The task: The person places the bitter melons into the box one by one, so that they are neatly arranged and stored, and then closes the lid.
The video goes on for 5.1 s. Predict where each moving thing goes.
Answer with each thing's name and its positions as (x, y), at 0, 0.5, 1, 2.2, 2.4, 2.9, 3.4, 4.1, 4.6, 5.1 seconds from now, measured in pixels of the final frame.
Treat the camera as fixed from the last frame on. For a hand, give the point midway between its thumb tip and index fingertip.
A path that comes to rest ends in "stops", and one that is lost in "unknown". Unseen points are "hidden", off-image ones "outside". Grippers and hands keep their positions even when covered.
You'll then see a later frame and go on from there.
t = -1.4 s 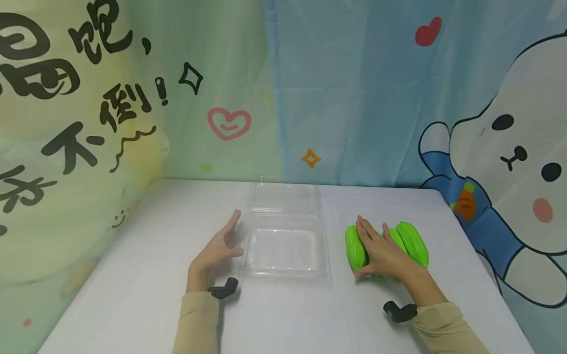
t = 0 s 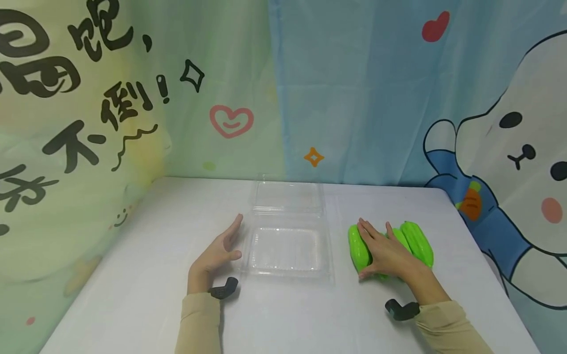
green bitter melon: (358, 249) (358, 249) (358, 249) (358, 249) (358, 249) (358, 247) (355, 243) (354, 243) (352, 240) (349, 239)

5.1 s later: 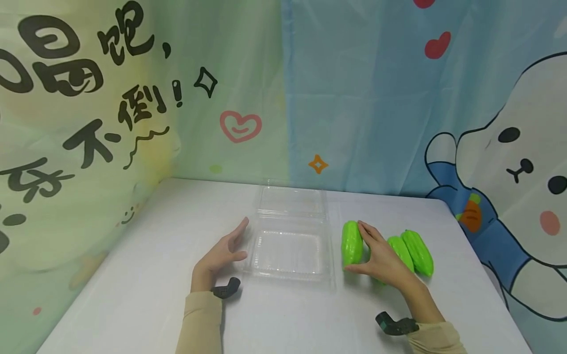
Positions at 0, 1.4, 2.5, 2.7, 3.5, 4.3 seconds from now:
green bitter melon: (352, 244) hidden (284, 229) (281, 229) (270, 235) (266, 239)

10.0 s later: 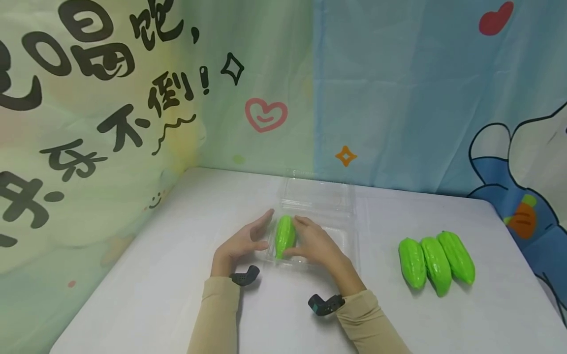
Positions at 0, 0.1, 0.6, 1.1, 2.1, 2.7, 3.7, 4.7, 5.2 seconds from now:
right hand: (295, 233) (296, 232) (306, 230) (343, 221) (403, 242) (413, 253) (416, 260) (403, 255) (400, 252)

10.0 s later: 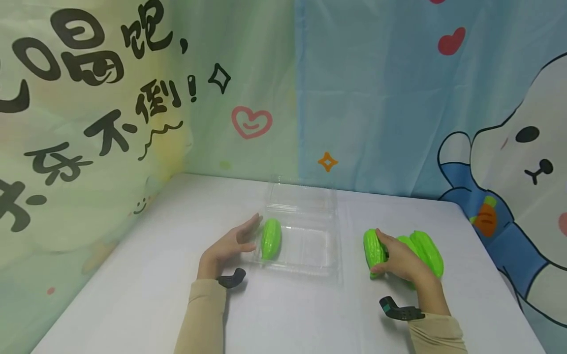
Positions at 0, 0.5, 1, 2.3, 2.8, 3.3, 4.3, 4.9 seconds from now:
green bitter melon: (375, 250) (375, 250) (373, 248) (367, 237) (358, 237) (351, 234) (329, 235) (327, 234)

